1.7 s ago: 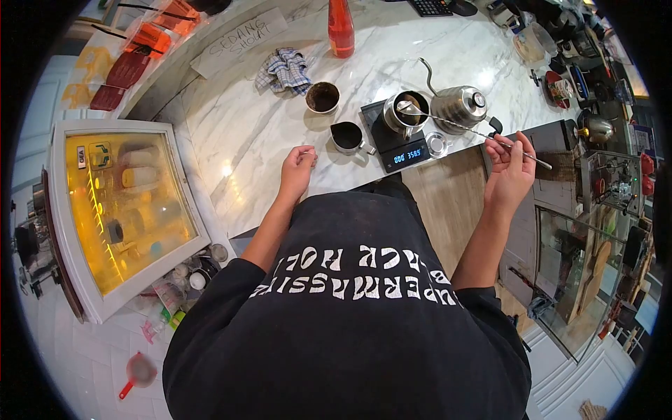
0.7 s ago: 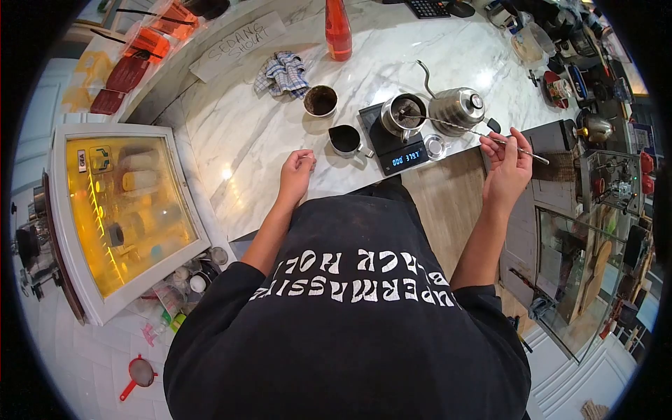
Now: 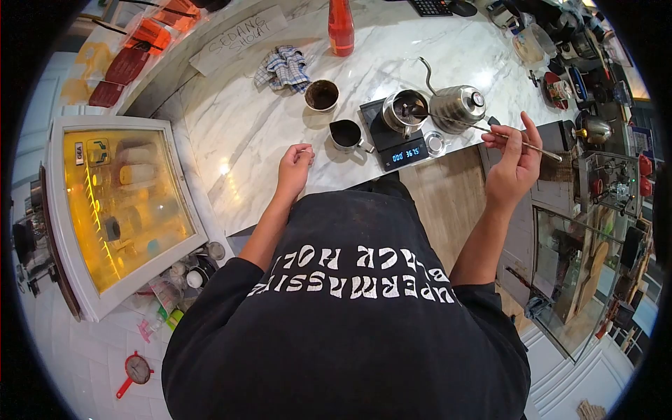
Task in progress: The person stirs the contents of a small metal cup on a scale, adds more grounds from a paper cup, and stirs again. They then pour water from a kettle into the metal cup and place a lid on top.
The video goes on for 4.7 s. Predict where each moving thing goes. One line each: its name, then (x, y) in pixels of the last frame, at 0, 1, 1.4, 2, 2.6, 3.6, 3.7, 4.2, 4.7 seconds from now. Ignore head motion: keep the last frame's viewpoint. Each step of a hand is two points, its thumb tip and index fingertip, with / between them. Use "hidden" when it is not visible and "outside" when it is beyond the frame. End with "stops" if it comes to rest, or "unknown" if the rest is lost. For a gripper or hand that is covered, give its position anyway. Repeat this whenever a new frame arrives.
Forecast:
long metal bar spoon: (481, 129) (477, 137) (479, 135) (479, 136) (496, 141) (456, 146) (440, 145) (364, 180) (365, 197)
paper cup of coffee grounds: (321, 97) (321, 97) (321, 97) (321, 97) (321, 97) (314, 93) (311, 101) (296, 150) (299, 160)
left hand: (309, 148)/(311, 146) (311, 151)/(313, 148) (312, 152)/(313, 150) (315, 152)/(316, 150) (310, 150)/(309, 147) (325, 110)/(302, 71) (323, 117)/(297, 74) (310, 169)/(273, 123) (317, 179)/(274, 131)
right hand: (516, 131)/(519, 112) (515, 145)/(514, 132) (511, 141)/(511, 124) (510, 142)/(510, 125) (528, 152)/(539, 133) (515, 194)/(523, 179) (509, 196)/(518, 177) (428, 197)/(434, 174) (438, 232)/(453, 214)

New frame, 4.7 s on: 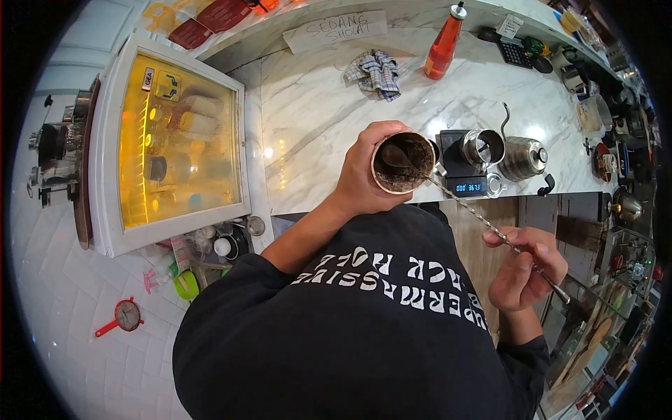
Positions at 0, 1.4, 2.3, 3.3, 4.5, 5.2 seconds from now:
long metal bar spoon: (475, 213) (567, 196) (559, 177) (572, 200) (560, 179) (572, 182)
paper cup of coffee grounds: (402, 163) (486, 164) (458, 148) (481, 155) (453, 135) (466, 147)
left hand: (413, 185)/(399, 128) (502, 182)/(490, 137) (481, 165)/(456, 131) (496, 174)/(484, 133) (470, 151)/(452, 114) (480, 162)/(466, 126)
right hand: (522, 257)/(542, 243) (602, 216)/(607, 201) (576, 191)/(579, 178) (587, 215)/(602, 202) (588, 197)/(597, 184) (604, 210)/(614, 197)

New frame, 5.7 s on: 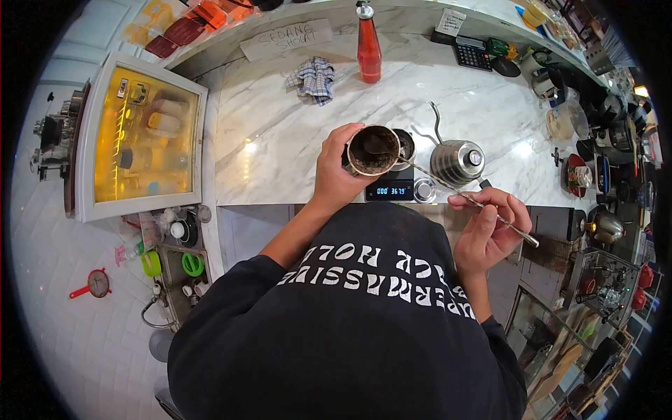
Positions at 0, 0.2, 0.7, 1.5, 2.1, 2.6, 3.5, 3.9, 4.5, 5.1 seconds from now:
long metal bar spoon: (452, 188) (446, 191) (448, 190) (475, 178) (470, 187) (452, 194) (439, 233) (439, 217) (446, 192) (445, 172)
paper cup of coffee grounds: (373, 150) (374, 152) (377, 153) (347, 137) (349, 141) (364, 148) (374, 189) (361, 185) (335, 157) (327, 142)
left hand: (382, 167)/(361, 126) (384, 169)/(364, 127) (385, 171)/(367, 128) (364, 153)/(333, 118) (364, 158)/(335, 123) (376, 166)/(350, 124) (379, 206)/(363, 166) (364, 202)/(349, 161) (345, 172)/(322, 135) (337, 161)/(316, 121)
right hand: (488, 209)/(512, 194) (480, 211)/(502, 194) (476, 207)/(500, 189) (513, 202)/(531, 188) (501, 210)/(523, 195) (491, 217)/(518, 203) (469, 246)/(495, 229) (487, 233)/(504, 215) (478, 220)/(499, 207) (503, 215)/(526, 202)

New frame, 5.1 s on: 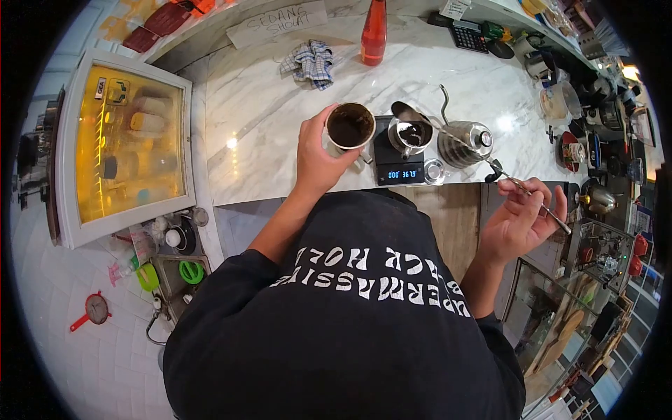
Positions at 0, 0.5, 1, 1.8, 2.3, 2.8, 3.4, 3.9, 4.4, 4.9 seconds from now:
long metal bar spoon: (481, 157) (434, 165) (439, 159) (483, 163) (477, 159) (457, 122) (267, 33) (249, 34) (248, 29) (247, 29)
paper cup of coffee grounds: (349, 128) (354, 126) (361, 128) (357, 121) (351, 122) (350, 118) (279, 88) (261, 79) (257, 70) (259, 70)
left hand: (359, 147)/(336, 105) (358, 148)/(341, 102) (363, 150)/(349, 103) (362, 139)/(345, 100) (360, 142)/(341, 101) (356, 140)/(342, 98) (292, 99)/(267, 83) (273, 82)/(247, 78) (270, 71)/(244, 70) (272, 76)/(246, 72)
right hand: (537, 197)/(554, 185) (471, 180)/(502, 168) (478, 173)/(505, 159) (521, 191)/(539, 181) (514, 186)/(533, 172) (500, 128)/(521, 103) (265, 13)/(265, 9) (244, 20)/(249, 21) (241, 22)/(249, 22) (242, 27)/(248, 25)

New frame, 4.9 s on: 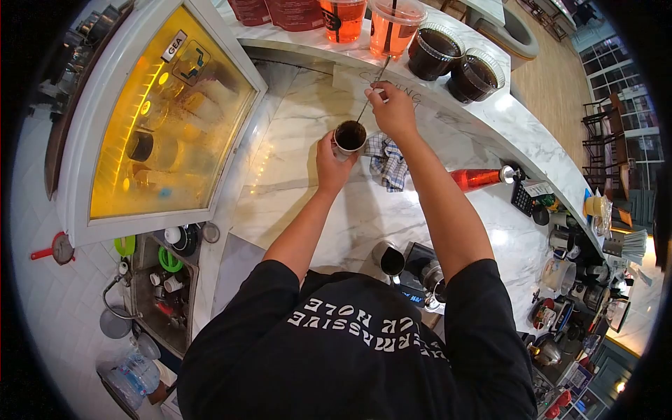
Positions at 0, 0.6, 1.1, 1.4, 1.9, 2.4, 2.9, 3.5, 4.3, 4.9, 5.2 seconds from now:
steel gooseneck kettle: (466, 292) (466, 292) (466, 292) (466, 292) (466, 292) (468, 291) (477, 314) (469, 347) (453, 358) (446, 358) (448, 361)
left hand: (357, 153)/(336, 131) (353, 160)/(331, 136) (341, 222)/(336, 203) (344, 243)/(341, 227) (364, 271)/(361, 254) (380, 279)/(369, 256) stops
right hand: (367, 92)/(372, 89) (373, 101)/(379, 97) (415, 156)/(413, 148) (473, 255)/(472, 239) (483, 328)/(491, 323) (479, 314)/(473, 317) (487, 336)/(482, 340) (480, 369)/(477, 373) (460, 380)/(458, 385) (452, 380)/(451, 385) (453, 382)/(452, 387)

